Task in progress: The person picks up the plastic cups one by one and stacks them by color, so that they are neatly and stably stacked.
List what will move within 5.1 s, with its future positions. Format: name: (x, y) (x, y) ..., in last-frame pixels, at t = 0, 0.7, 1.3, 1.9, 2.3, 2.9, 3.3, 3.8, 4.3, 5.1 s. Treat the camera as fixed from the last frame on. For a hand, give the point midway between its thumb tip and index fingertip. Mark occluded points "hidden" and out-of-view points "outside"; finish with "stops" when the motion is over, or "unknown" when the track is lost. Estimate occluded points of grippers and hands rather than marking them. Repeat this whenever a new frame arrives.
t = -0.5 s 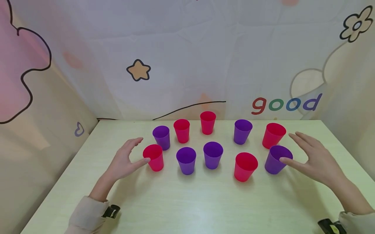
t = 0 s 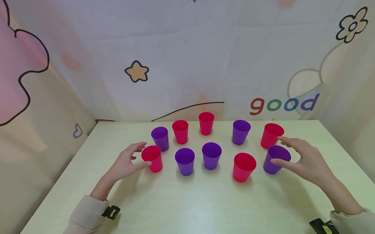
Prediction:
red plastic cup: (153, 159) (153, 159) (153, 159) (153, 159) (153, 162) (151, 163) (148, 168) stops
red plastic cup: (244, 167) (244, 167) (244, 167) (243, 167) (243, 168) (242, 168) (240, 166) (234, 162) (226, 159) (209, 153)
left hand: (154, 150) (155, 152) (155, 154) (154, 154) (152, 154) (154, 157) (151, 161) stops
right hand: (271, 148) (257, 153) (247, 156) (243, 159) (243, 159) (242, 160) (240, 158) (234, 155) (227, 152) (211, 146)

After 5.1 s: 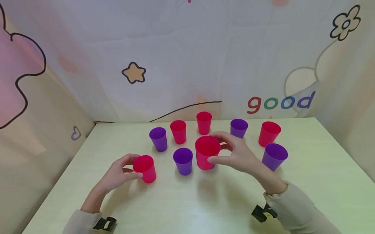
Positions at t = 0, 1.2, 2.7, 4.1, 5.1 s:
red plastic cup: (207, 152) (176, 149) (143, 151) (141, 160) (143, 164)
left hand: (148, 162) (148, 162) (146, 163) (143, 162) (140, 159)
right hand: (209, 145) (179, 142) (149, 144) (146, 153) (148, 158)

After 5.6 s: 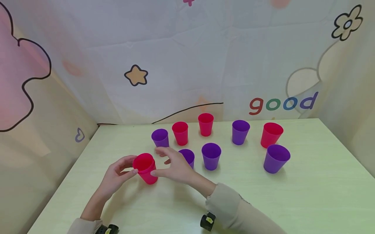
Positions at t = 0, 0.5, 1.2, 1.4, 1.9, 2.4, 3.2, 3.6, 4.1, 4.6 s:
right hand: (157, 157) (173, 153) (198, 143) (206, 140) (199, 131) (186, 126) stops

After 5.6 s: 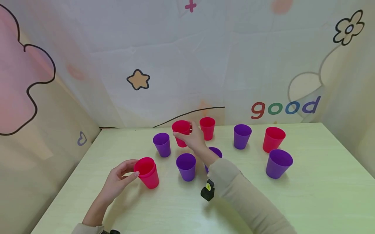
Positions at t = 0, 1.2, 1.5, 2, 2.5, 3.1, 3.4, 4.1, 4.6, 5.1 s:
red plastic cup: (145, 168) (145, 167) (145, 168) (146, 168) (145, 169) (146, 172) (146, 172) (147, 173) stops
red plastic cup: (182, 133) (179, 136) (175, 140) (164, 144) (153, 149) (144, 151) (143, 153) (143, 157) (144, 161) (145, 163)
right hand: (184, 126) (181, 129) (177, 132) (166, 136) (156, 141) (148, 144) (147, 146) (147, 150) (148, 155) (148, 158)

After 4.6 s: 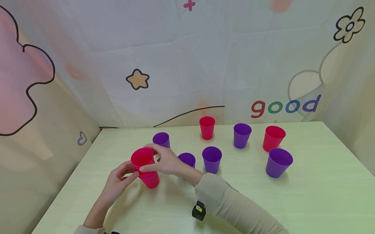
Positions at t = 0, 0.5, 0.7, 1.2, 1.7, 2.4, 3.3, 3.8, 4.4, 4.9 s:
right hand: (147, 154) (148, 158) (148, 159) (150, 159) (165, 152) (196, 146) (246, 140) (271, 130) (275, 127) (271, 128)

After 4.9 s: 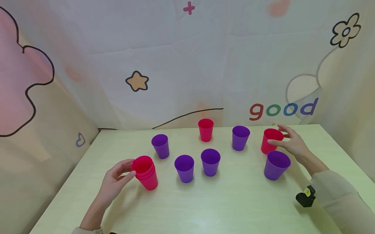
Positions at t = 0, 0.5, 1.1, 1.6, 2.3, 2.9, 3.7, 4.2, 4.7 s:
red plastic cup: (271, 141) (271, 141) (272, 140) (276, 133) (277, 128) (269, 132) (246, 138) (234, 143) (220, 146)
right hand: (269, 131) (268, 132) (270, 130) (274, 124) (274, 120) (266, 122) (245, 127) (233, 133) (220, 136)

